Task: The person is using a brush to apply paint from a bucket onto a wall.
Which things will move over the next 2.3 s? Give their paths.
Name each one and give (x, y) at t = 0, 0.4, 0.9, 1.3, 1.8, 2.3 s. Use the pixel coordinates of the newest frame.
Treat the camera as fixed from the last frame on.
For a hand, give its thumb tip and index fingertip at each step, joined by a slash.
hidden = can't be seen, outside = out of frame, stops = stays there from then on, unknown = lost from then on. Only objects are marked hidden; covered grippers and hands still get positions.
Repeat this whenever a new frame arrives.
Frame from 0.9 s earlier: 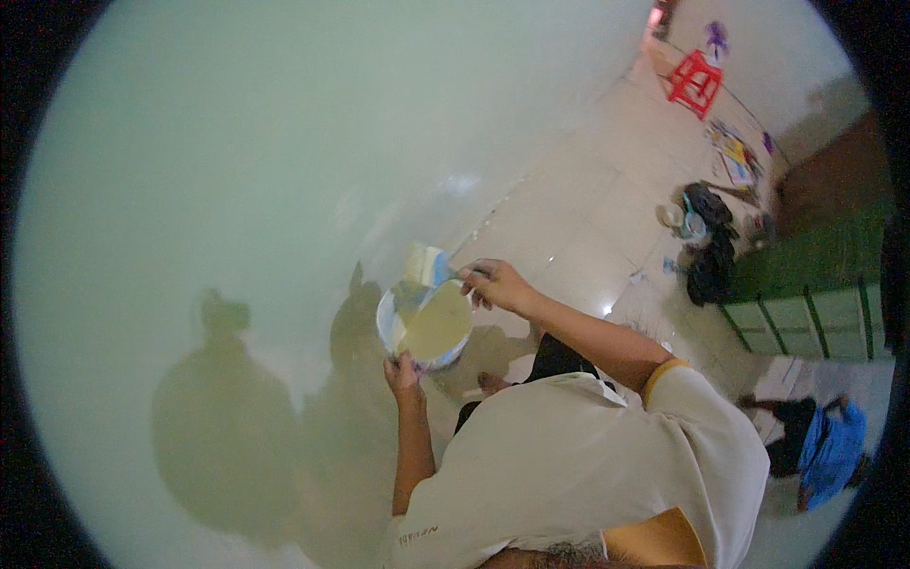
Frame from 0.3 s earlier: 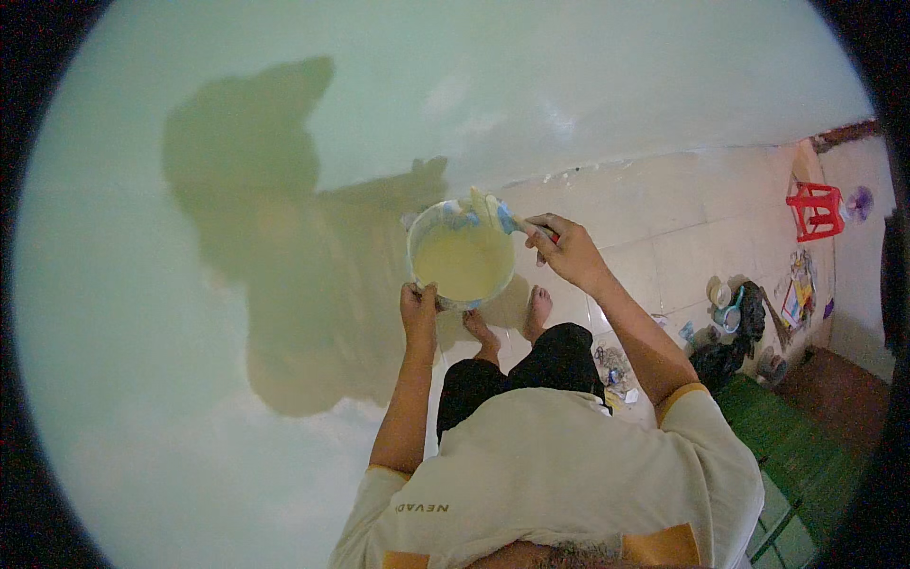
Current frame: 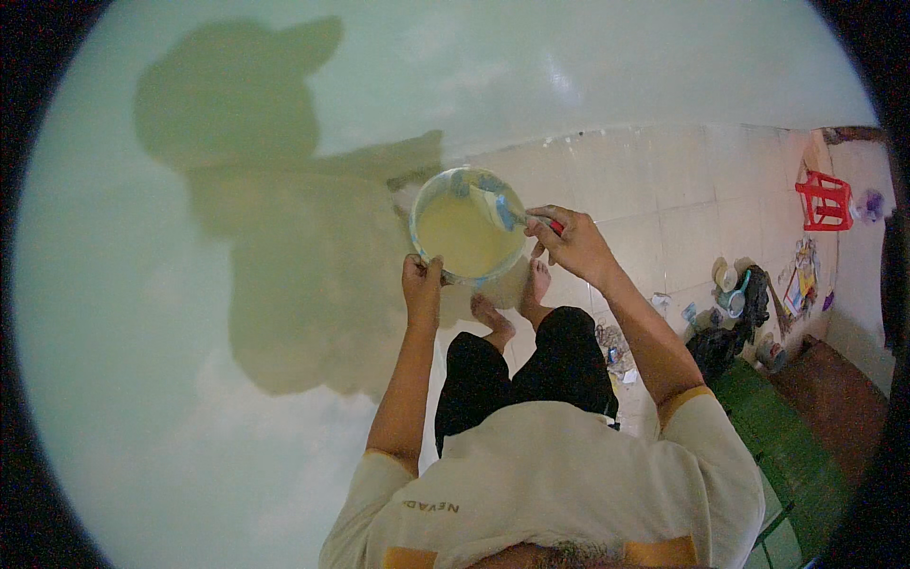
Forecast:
white and blue paint bucket: (468, 226) (480, 217) (486, 209) (495, 211) stops
paintbrush with blue head and red-tipped handle: (512, 215) (513, 205) (488, 196) (494, 200) (502, 213) (504, 208)
left hand: (439, 258)/(432, 265) (454, 241)/(448, 242) (471, 230)/(464, 232) (478, 223)/(472, 224) (478, 223)/(473, 221) (402, 254)/(399, 253)
right hand: (534, 221)/(531, 215) (522, 206)/(525, 207) (487, 201)/(498, 204) (493, 202)/(502, 203) (509, 203)/(517, 208) (512, 201)/(517, 207)

